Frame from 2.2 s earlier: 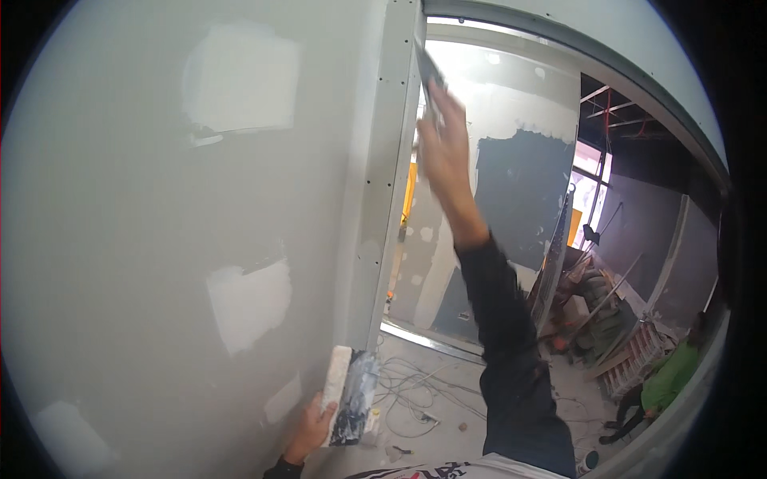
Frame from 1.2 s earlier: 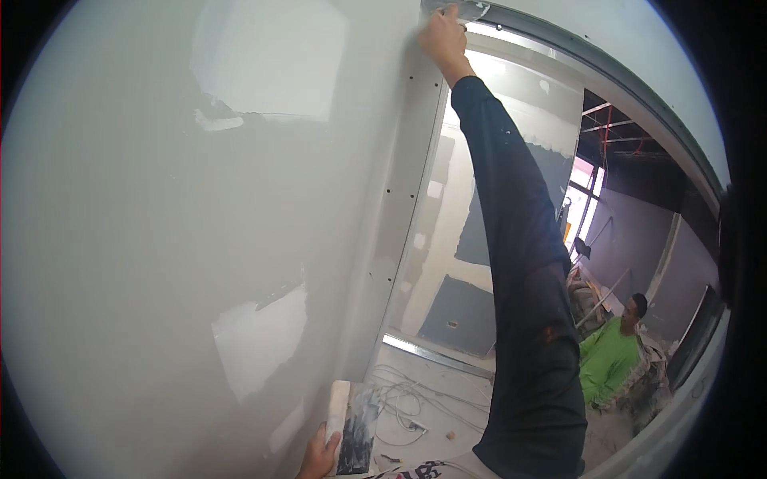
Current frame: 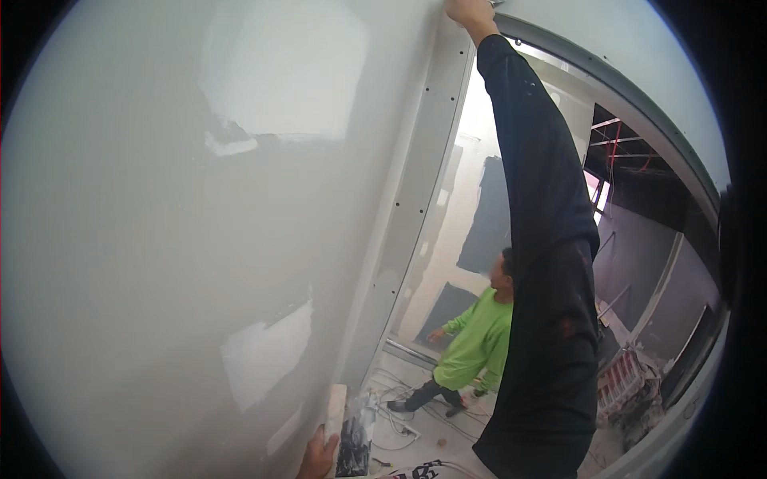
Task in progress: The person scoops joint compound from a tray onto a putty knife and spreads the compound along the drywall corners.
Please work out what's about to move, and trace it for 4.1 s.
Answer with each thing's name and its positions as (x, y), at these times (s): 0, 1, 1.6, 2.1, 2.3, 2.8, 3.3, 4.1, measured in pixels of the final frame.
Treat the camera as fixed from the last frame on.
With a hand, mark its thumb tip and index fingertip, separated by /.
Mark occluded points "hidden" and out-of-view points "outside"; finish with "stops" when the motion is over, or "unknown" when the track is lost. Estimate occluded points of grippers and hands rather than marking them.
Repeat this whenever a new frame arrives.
metal putty knife with white handle: (491, 4) (455, 106) (408, 407) (443, 416) (419, 422) (426, 400) (470, 63) (447, 55)
wide rectangular skimming blade with white grip: (350, 432) (360, 431) (364, 392) (359, 374) (384, 373) (385, 362) (328, 404) (324, 418)
left hand: (333, 435)/(332, 429) (346, 434)/(346, 427) (349, 409)/(367, 410) (353, 391)/(345, 377) (377, 398)/(367, 386) (370, 394)/(360, 380) (321, 416)/(313, 407) (314, 427)/(312, 424)
right hand: outside (429, 127)/(439, 98) (438, 433)/(415, 415) (463, 423)/(446, 405) (445, 428)/(424, 418) (451, 408)/(425, 395) (451, 85)/(458, 57) (430, 68)/(434, 50)

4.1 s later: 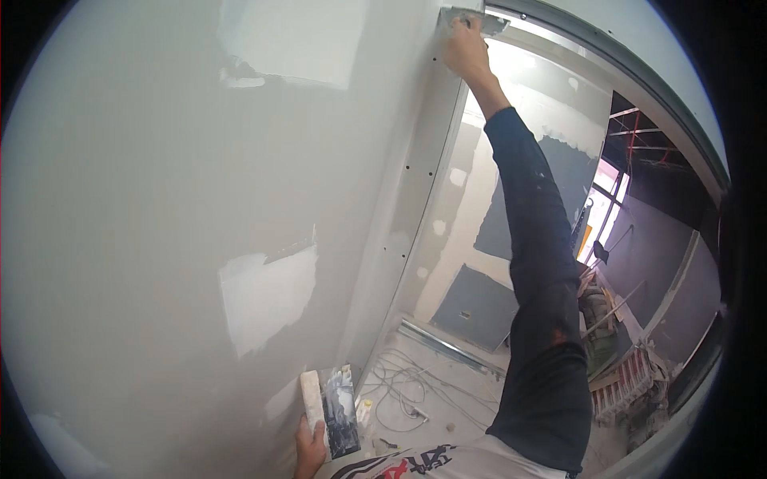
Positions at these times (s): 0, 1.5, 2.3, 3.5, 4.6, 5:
metal putty knife with white handle: (471, 25) (436, 145) (362, 460) hidden hidden hidden
wide rectangular skimming blade with white grip: (331, 412) (347, 421) outside hidden hidden hidden
left hand: (319, 422)/(317, 418) (333, 428)/(330, 422) outside unknown
right hand: (453, 37)/(456, 19) (410, 178)/(419, 144) (390, 469)/(369, 467) unknown

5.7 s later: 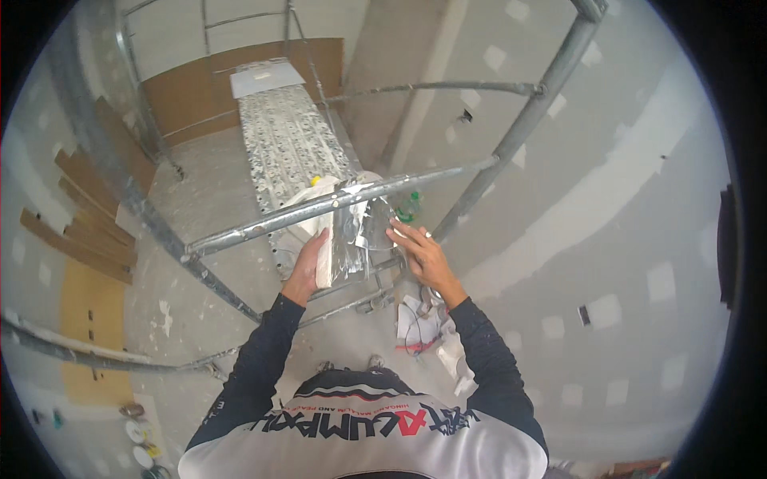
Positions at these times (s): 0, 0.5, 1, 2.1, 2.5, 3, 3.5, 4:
metal putty knife with white handle: (381, 226) (456, 293) (516, 427) (548, 462) (575, 452) (560, 432) (564, 439) (567, 445)
wide rectangular skimming blade with white grip: (342, 237) (397, 275) (522, 336) (521, 430) (570, 411) (596, 418) (585, 438) (604, 402)
left hand: (326, 229)/(340, 229) (379, 272)/(393, 276) (510, 339)/(512, 321) (523, 418)/(524, 421) (573, 397)/(571, 405) (593, 408)/(597, 406) (582, 424)/(590, 426) (598, 394)/(604, 392)
right hand: (414, 252)/(392, 230) (442, 319)/(455, 294) (499, 444)/(507, 430) (525, 477)/(544, 471) (548, 469)/(573, 457) (549, 445)/(553, 436) (555, 447)/(560, 440) (553, 450)/(561, 445)

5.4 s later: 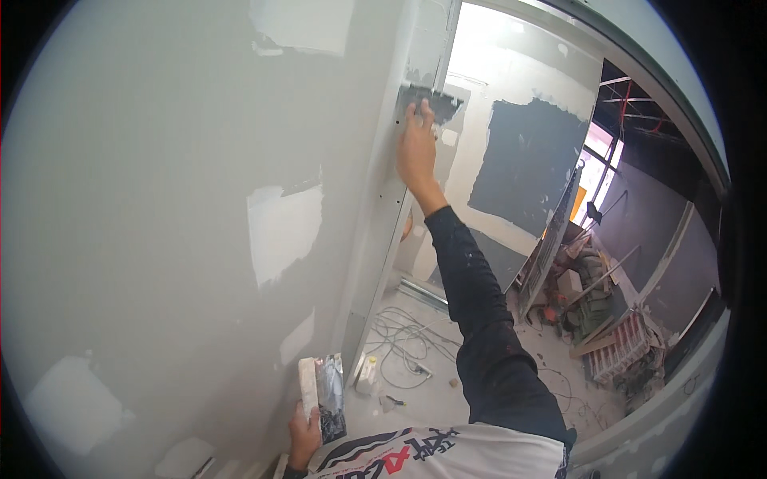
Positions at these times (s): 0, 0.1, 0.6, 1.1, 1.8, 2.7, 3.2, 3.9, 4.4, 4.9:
metal putty knife with white handle: (428, 108) (425, 119) outside (423, 95) (381, 294) (426, 360) (428, 347) outside outside (441, 22)
wide rectangular skimming blade with white grip: (322, 399) (325, 400) (322, 404) (325, 402) (336, 385) (393, 315) (388, 335) (353, 365) (342, 363) (342, 373)
left hand: (317, 409)/(312, 403) (317, 410)/(313, 405) (317, 413)/(311, 408) (318, 411)/(314, 407) (322, 390)/(329, 384) (386, 339)/(372, 326) (382, 363)/(375, 348) (345, 374)/(340, 372) (334, 371)/(331, 370) (335, 379)/(330, 378)
right hand: (414, 133)/(416, 104) (414, 141)/(415, 110) (434, 4)/outside (405, 120)/(408, 91) (401, 327)/(395, 295) (453, 369)/(432, 360) (454, 358)/(430, 348) (437, 11)/outside (428, 7)/outside outside

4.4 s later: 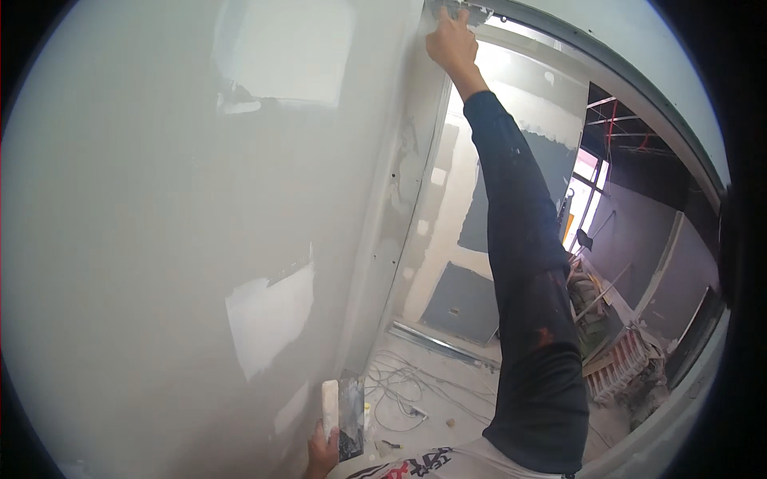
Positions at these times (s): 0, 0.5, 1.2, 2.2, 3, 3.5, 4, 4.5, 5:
metal putty knife with white handle: (458, 16) (451, 54) (436, 120) (445, 136) (436, 123) (437, 149) (480, 8) (424, 147) (396, 247)
wide rectangular skimming blade with white grip: (343, 419) (343, 428) (352, 430) (335, 443) (342, 440) (338, 440) (340, 436) stops
left hand: (335, 428)/(331, 426) (336, 435)/(331, 433) (342, 438)/(338, 434) (329, 450)/(322, 446) (333, 446)/(330, 444) (331, 446)/(326, 444) (331, 442)/(326, 439) (331, 439)/(326, 437) (325, 435)/(324, 432)
right hand: (436, 37)/(439, 15) (450, 1)/outside (411, 149)/(418, 115) (421, 176)/(427, 137) (414, 150)/(419, 118) (419, 187)/(420, 147) (446, 20)/(443, 9) (404, 176)/(407, 144) (382, 286)/(384, 251)

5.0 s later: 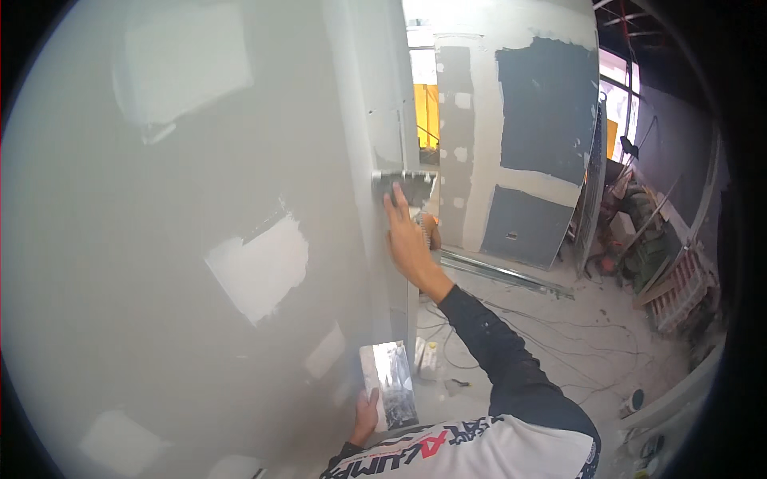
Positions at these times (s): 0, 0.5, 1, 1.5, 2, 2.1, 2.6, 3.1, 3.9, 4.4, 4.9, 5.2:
metal putty knife with white handle: (404, 192) (427, 369) (466, 375) (443, 450) hidden hidden hidden hidden hidden hidden (550, 459) (567, 460)
wide rectangular skimming blade with white grip: (388, 386) (397, 345) (422, 431) outside hidden hidden hidden hidden hidden hidden outside outside
left hand: (374, 390)/(376, 387) (389, 373)/(403, 365) (412, 444)/(426, 435) outside unknown
right hand: (398, 235)/(392, 199) (457, 393)/(432, 376) (488, 392)/(471, 384) (466, 446)/(443, 448) unknown

